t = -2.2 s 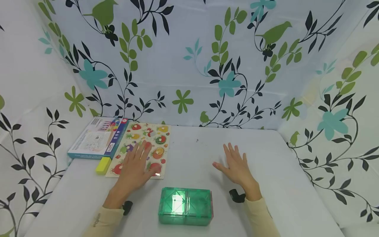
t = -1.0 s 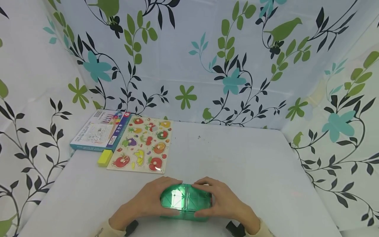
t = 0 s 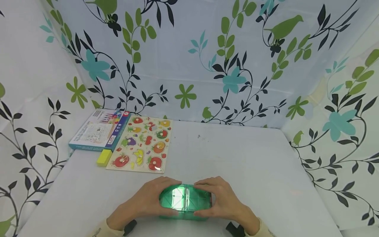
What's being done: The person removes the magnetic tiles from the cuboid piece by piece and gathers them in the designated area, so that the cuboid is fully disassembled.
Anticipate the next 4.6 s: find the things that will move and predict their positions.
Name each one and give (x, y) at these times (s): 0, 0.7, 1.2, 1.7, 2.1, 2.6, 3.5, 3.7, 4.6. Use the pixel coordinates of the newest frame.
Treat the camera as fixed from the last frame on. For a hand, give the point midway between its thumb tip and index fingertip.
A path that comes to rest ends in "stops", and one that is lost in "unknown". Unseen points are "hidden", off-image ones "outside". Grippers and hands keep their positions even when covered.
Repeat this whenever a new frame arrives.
green square magnetic tile: (199, 198) (199, 198) (204, 189) (217, 150) (213, 140) (210, 134) (210, 131) stops
right hand: (190, 200) (191, 200) (198, 188) (211, 152) (208, 140) (205, 135) (204, 132) (204, 133) (203, 174)

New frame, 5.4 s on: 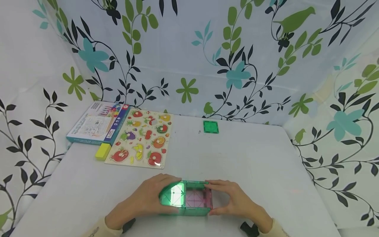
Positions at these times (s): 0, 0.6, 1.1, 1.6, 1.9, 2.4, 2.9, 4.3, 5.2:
pink square magnetic tile: (209, 198) (209, 198) (211, 198) (214, 197) (229, 182) (242, 148) (237, 134) (231, 129) (233, 129)
right hand: (204, 199) (204, 199) (207, 199) (213, 195) (226, 180) (237, 147) (230, 133) (224, 130) (217, 141)

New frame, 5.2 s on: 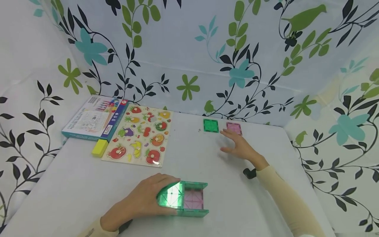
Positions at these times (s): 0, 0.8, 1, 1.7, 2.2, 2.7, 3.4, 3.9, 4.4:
green square magnetic tile: (195, 213) (195, 213) (195, 213) (194, 214) (194, 214) (204, 207) (250, 162) (260, 144) (257, 138)
right hand: (217, 140) (207, 188) (202, 199) (191, 213) (191, 213) (203, 201) (248, 155) (256, 136) (255, 131)

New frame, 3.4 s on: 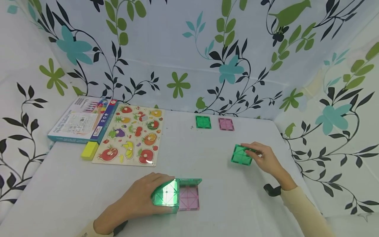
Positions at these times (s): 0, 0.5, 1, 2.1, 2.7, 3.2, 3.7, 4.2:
green square magnetic tile: (242, 155) (252, 138) (248, 132) (247, 129) stops
right hand: (240, 149) (248, 130) (246, 126) (241, 127) (243, 126) (241, 124) (217, 140) (186, 181)

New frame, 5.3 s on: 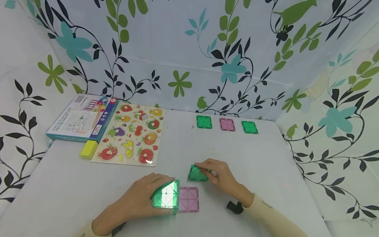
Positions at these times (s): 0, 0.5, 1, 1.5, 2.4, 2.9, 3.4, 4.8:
green square magnetic tile: (199, 173) (212, 152) (211, 149) (208, 147) stops
right hand: (194, 168) (206, 145) (204, 141) (203, 140) (202, 148) (202, 148) (190, 164) (180, 202)

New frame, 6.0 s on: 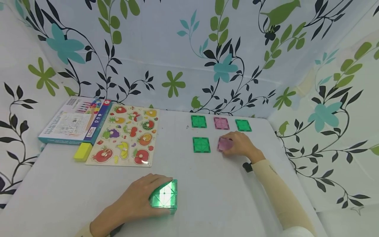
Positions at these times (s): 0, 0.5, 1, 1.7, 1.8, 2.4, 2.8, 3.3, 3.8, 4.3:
right hand: (219, 145) (219, 145) (220, 146) (216, 146) (211, 147) (171, 191) (165, 198) stops

